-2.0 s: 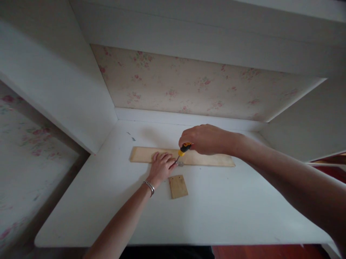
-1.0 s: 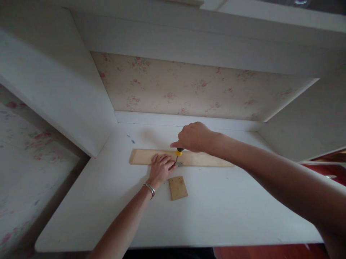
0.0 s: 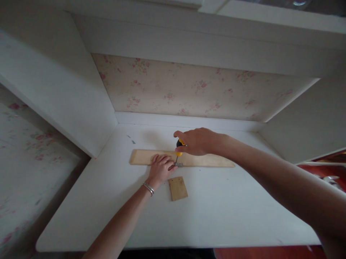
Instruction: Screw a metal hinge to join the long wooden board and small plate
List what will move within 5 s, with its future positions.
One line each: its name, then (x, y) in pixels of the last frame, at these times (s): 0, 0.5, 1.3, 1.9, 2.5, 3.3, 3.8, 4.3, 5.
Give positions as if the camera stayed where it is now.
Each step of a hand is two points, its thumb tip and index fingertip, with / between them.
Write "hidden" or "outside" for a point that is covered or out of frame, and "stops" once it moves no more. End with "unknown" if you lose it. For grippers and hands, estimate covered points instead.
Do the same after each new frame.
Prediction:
left hand: (176, 167)/(175, 165) (176, 169)/(176, 154) (177, 169)/(176, 157) (177, 169)/(175, 157) (177, 169)/(176, 156) (177, 169)/(176, 156) (177, 169)/(176, 156) (177, 169)/(176, 156) (186, 168)/(179, 157)
right hand: (177, 150)/(176, 138) (180, 149)/(183, 141) (177, 145)/(183, 138) (177, 142)/(185, 137) (178, 145)/(183, 138) (179, 148)/(178, 136) (177, 142)/(185, 137) (182, 148)/(182, 138) (178, 146)/(183, 138)

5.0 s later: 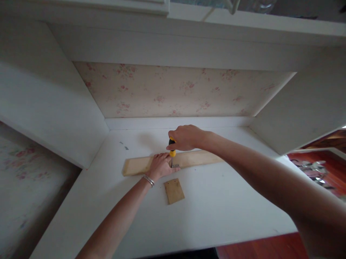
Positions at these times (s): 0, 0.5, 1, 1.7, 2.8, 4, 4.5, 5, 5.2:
yellow and black screwdriver: (172, 153) (172, 152) (172, 151) (172, 152) (172, 147) (225, 199) (226, 207) (232, 215) (227, 212)
left hand: (180, 170)/(173, 159) (178, 169)/(174, 160) (178, 170)/(177, 164) (178, 170)/(176, 165) (163, 172)/(169, 167) (137, 154)/(138, 155) (124, 144)/(120, 149) unknown
right hand: (168, 148)/(173, 140) (171, 148)/(172, 141) (171, 148)/(172, 141) (167, 148)/(175, 141) (172, 140)/(175, 135) (237, 193)/(235, 192) (240, 202)/(238, 200) (251, 209)/(248, 208) (245, 207)/(243, 204)

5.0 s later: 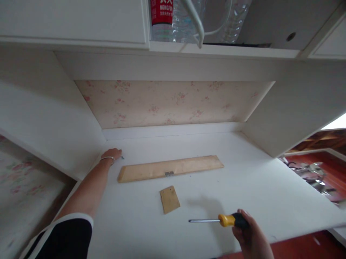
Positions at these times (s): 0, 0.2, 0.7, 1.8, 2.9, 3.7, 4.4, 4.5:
yellow and black screwdriver: (225, 220) (220, 218) (201, 199) (196, 187) (186, 160) (170, 157) (169, 155) (168, 154)
small metal screw: hidden hidden (139, 156) (165, 186) (166, 172) (166, 173) stops
right hand: (242, 213)/(240, 213) (236, 211)/(235, 209) (219, 191)/(216, 192) (210, 188)/(211, 181) (193, 153)/(195, 150) (169, 151)/(174, 146) (164, 149)/(171, 144) (164, 150)/(170, 144)

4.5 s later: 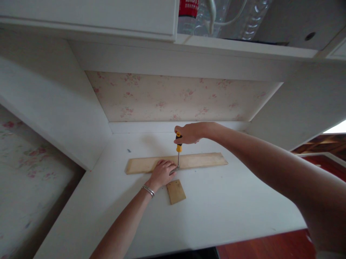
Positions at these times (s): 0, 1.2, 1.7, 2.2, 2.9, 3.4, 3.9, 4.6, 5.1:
right hand: (176, 143)/(180, 138) (178, 144)/(179, 137) (180, 148)/(180, 139) (178, 145)/(181, 138) (180, 147)/(181, 140) (178, 146)/(180, 139) (180, 144)/(186, 140) (180, 145)/(182, 139) (179, 147)/(181, 138)

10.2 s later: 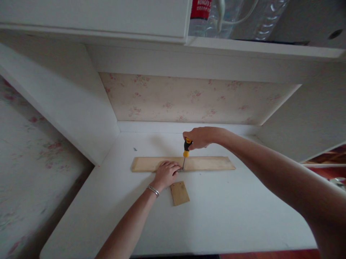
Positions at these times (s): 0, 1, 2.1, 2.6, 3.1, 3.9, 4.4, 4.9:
yellow and black screwdriver: (186, 153) (186, 154) (187, 153) (187, 153) (188, 152) (204, 157) (176, 198) (185, 200)
small metal screw: (135, 149) (135, 149) (135, 149) (135, 149) hidden hidden (150, 151) (167, 163)
left hand: (177, 172)/(182, 169) (176, 173)/(183, 170) (130, 159)/(131, 161) (135, 150)/(133, 154) (137, 149)/(133, 150) (134, 150)/(132, 152) (151, 154)/(151, 156) (168, 163)/(167, 165)
right hand: (187, 151)/(187, 142) (187, 151)/(188, 143) (183, 146)/(189, 143) (182, 145)/(191, 143) (183, 142)/(192, 143) (213, 148)/(213, 154) (186, 216)/(178, 206) (186, 211)/(180, 208)

